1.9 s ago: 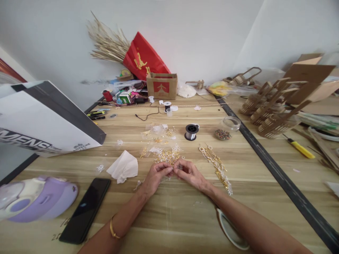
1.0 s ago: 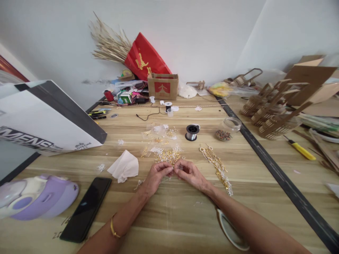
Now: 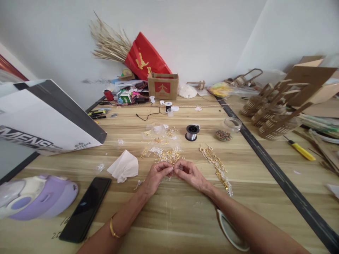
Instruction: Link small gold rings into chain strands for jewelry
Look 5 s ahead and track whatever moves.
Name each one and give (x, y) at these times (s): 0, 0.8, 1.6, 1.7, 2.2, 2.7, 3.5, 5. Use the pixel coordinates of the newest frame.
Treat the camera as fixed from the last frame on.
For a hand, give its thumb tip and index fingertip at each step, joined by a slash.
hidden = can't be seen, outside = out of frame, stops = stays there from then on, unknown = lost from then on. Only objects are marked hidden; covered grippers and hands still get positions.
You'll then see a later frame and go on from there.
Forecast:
left hand: (174, 169)/(174, 171) (174, 171)/(174, 171) (173, 170)/(172, 173) (172, 169)/(172, 173) (170, 167)/(170, 171) (170, 170)/(172, 174) (171, 169)/(172, 172) (167, 168)/(167, 170)
right hand: (174, 170)/(176, 174) (175, 170)/(176, 173) (174, 168)/(175, 172) (174, 167)/(175, 170) (173, 167)/(172, 167) (178, 160)/(179, 168) (173, 171)/(173, 171) (173, 176)/(171, 178)

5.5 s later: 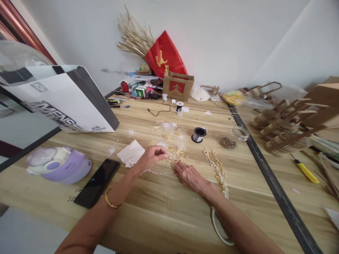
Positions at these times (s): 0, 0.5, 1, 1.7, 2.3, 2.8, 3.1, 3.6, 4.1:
right hand: (176, 171)/(177, 173) (178, 168)/(178, 171) (186, 160)/(183, 160) (191, 159)/(188, 161) (189, 160)/(188, 161) (188, 159)/(188, 163) (189, 161)/(187, 164) (195, 165)/(195, 168) (193, 165)/(193, 168)

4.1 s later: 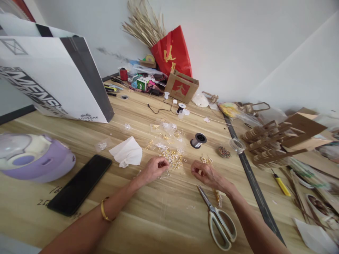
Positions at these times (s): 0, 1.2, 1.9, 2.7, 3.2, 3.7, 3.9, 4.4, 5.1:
short strand of small rings on clear thread: (168, 168) (176, 175) (173, 174) (172, 168) (173, 169) (175, 170) stops
left hand: (170, 167)/(169, 169) (177, 177)/(176, 179) (176, 175)/(172, 174) (175, 169)/(171, 170) (176, 168)/(172, 170) (178, 172)/(173, 172) (178, 173)/(173, 173) stops
right hand: (194, 172)/(194, 175) (194, 161)/(190, 167) (197, 160)/(194, 167) (177, 173)/(170, 172) (176, 173)/(174, 175) (179, 169)/(174, 168) (178, 169)/(173, 169) stops

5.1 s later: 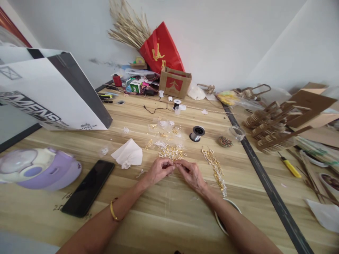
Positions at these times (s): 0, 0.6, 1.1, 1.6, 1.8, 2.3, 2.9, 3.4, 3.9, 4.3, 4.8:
short strand of small rings on clear thread: (175, 165) (174, 166) (168, 163) (166, 164) (170, 166) stops
left hand: (177, 168)/(174, 170) (176, 168)/(175, 171) (168, 162)/(167, 163) (166, 164)/(164, 165) (170, 166)/(167, 167) (172, 167)/(169, 168) (172, 166)/(169, 167) (175, 168)/(171, 168) (172, 165)/(169, 166) (174, 166)/(170, 167) (174, 167)/(171, 169)
right hand: (177, 166)/(172, 165) (177, 166)/(171, 165) (178, 166)/(174, 166) (177, 169)/(175, 169) (179, 167)/(176, 167) (179, 166)/(178, 168) (179, 166)/(178, 170) (179, 165)/(179, 169) (181, 165)/(181, 169) (181, 164)/(179, 163) (175, 170)/(170, 169)

